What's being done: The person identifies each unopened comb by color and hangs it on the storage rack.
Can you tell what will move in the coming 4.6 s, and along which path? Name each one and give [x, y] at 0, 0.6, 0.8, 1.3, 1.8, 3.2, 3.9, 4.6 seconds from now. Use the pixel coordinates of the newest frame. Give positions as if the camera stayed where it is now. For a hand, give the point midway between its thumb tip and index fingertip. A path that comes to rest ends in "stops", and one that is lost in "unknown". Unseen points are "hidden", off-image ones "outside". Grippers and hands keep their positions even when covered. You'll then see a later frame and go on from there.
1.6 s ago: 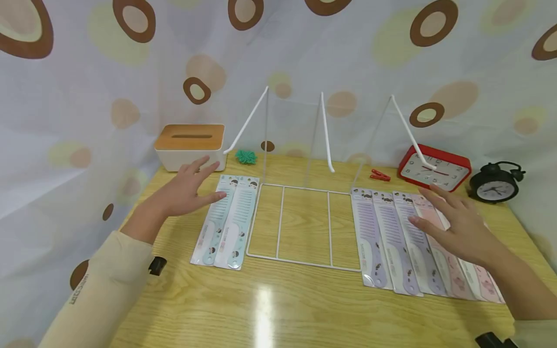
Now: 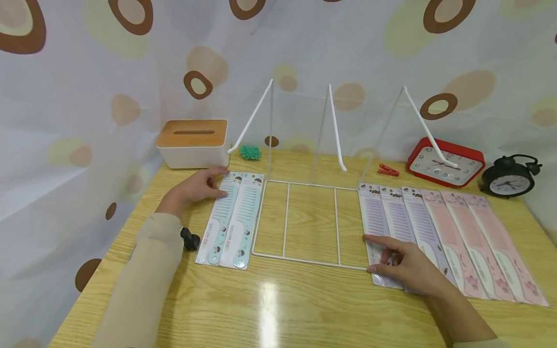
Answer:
packaged light blue comb: [218, 218] [219, 218] [220, 219] [219, 228] [210, 229] [206, 215] [228, 208] [256, 161]
left hand: [237, 182] [237, 185] [234, 183] [229, 178] [212, 175] [195, 157] [224, 146] [254, 109]

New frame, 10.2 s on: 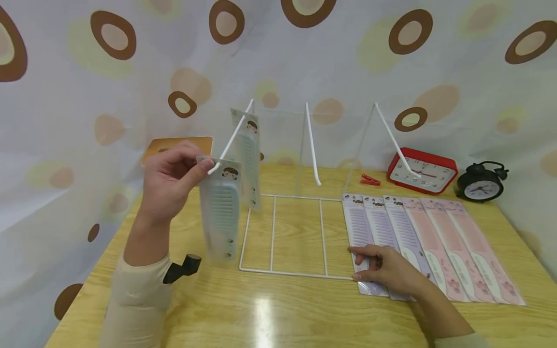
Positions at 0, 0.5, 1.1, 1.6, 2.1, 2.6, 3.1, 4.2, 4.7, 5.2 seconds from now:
packaged light blue comb: [221, 211] [234, 175] [241, 170] stops
packaged purple comb: [360, 241] [360, 241] [360, 241] [360, 241] [360, 241] [360, 241] [363, 242] [375, 243] [383, 253] [343, 252]
left hand: [220, 165] [234, 142] [230, 126] [210, 182] [243, 243] [250, 246] [255, 248] stops
right hand: [353, 258] [354, 258] [354, 258] [353, 258] [358, 223] [359, 205] [360, 203] [385, 180] [406, 187] [378, 207]

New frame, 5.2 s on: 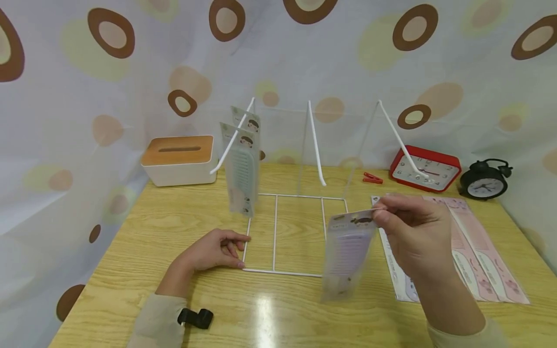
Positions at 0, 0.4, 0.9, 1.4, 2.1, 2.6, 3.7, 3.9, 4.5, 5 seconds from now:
packaged purple comb: [347, 255] [320, 232] [316, 210] [308, 173] [303, 160] [301, 148] [300, 154] stops
packaged purple comb: [393, 264] [393, 264] [393, 264] [393, 264] [393, 264] [393, 264] [393, 264] [393, 264] [396, 247] [396, 253]
right hand: [383, 207] [353, 180] [339, 153] [331, 120] [328, 111] [329, 124] [364, 191] [370, 195] [378, 202] [379, 197]

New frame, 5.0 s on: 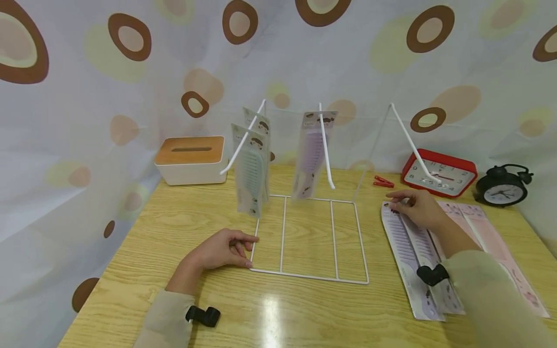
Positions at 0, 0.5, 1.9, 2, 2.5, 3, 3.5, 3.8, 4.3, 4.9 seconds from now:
packaged purple comb: [406, 258] [408, 256] [361, 261] [349, 262] [323, 240] [323, 217] [321, 180] [319, 177] [311, 171] [313, 171]
right hand: [390, 200] [395, 195] [396, 212] [383, 209] [350, 184] [342, 159] [338, 129] [336, 125] [337, 128] [358, 161]

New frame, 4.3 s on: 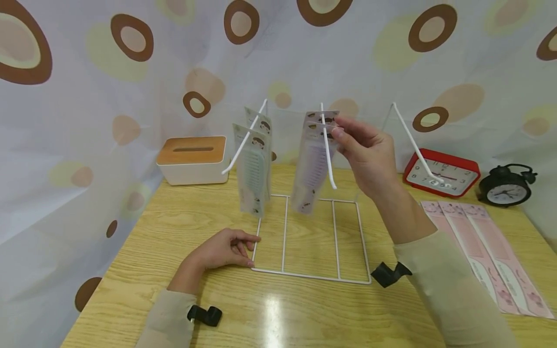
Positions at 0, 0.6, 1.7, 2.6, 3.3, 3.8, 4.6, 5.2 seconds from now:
packaged purple comb: [422, 235] [422, 235] [427, 256] [419, 264] [401, 234] [368, 245] [336, 230] [328, 217]
right hand: [339, 128] [360, 161] [405, 209] [415, 196] [437, 193] [390, 192] [349, 177] [338, 167]

